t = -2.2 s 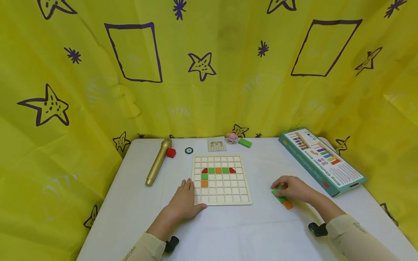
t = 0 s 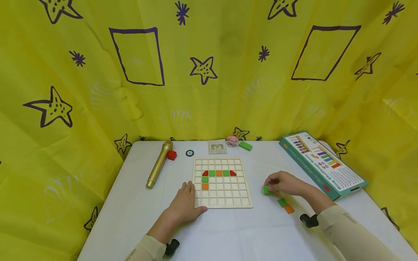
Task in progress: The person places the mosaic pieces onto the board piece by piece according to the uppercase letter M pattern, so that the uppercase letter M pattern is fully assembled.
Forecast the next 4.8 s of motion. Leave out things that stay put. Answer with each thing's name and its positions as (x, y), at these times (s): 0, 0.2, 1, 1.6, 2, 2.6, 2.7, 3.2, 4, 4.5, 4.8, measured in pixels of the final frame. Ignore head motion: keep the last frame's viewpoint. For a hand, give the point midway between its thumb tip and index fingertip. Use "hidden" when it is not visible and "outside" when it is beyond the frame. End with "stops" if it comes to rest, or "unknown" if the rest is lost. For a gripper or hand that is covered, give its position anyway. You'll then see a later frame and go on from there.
green square mosaic tile: (266, 190) (260, 186) (237, 175) (225, 176) (220, 178) stops
right hand: (270, 189) (263, 184) (240, 174) (228, 174) (224, 176) (222, 179) (222, 179) (223, 178) (252, 178) (267, 185) (275, 189)

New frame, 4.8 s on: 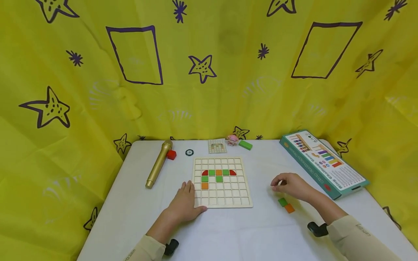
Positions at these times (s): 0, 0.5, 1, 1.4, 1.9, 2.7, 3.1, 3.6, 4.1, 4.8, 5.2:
green square mosaic tile: (283, 202) (283, 202) (283, 201) (284, 201) (277, 197) (253, 180) (244, 178) (235, 178) stops
right hand: (275, 189) (283, 199) (285, 203) (287, 203) (281, 197) (257, 179) (248, 176) (239, 176) (238, 178) (238, 179) (241, 178)

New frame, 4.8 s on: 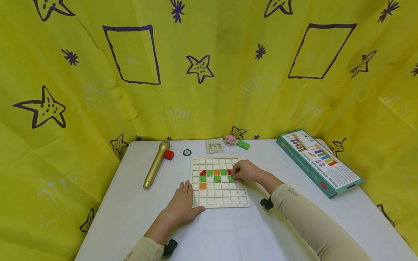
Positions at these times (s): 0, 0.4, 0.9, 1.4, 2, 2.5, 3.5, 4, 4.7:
orange square mosaic tile: (287, 208) (287, 208) (287, 208) (287, 208) (287, 208) (287, 207) (287, 207) (274, 196) (255, 185)
right hand: (236, 178) (239, 178) (252, 180) (268, 184) (284, 197) (288, 207) (290, 207) (277, 195) (258, 183)

